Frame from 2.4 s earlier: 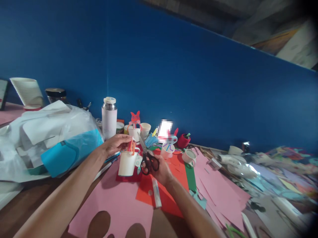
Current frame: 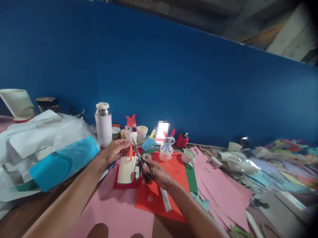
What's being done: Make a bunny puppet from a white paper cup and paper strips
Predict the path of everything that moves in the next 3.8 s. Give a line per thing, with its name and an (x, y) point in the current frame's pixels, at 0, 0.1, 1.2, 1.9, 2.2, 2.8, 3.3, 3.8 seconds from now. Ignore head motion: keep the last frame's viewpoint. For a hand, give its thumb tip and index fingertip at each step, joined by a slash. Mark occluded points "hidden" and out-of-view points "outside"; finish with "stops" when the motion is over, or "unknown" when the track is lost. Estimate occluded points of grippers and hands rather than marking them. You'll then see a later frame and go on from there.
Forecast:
white paper cup with orange strips: (126, 170) (127, 170) (129, 170) (128, 168) (121, 167) (127, 164) (124, 165) (125, 165)
black-handled scissors: (141, 162) (141, 162) (142, 161) (152, 163) (159, 163) (164, 166) (161, 164) (156, 166)
left hand: (132, 144)/(131, 145) (133, 144)/(131, 145) (134, 144)/(133, 145) (131, 141)/(131, 143) (130, 141)/(131, 143) (127, 139)/(127, 139) stops
right hand: (144, 164)/(140, 167) (144, 163)/(140, 167) (148, 162)/(140, 166) (150, 166)/(146, 158) (166, 167)/(159, 162) (172, 170)/(166, 165) (169, 168)/(161, 162) (165, 171)/(157, 163)

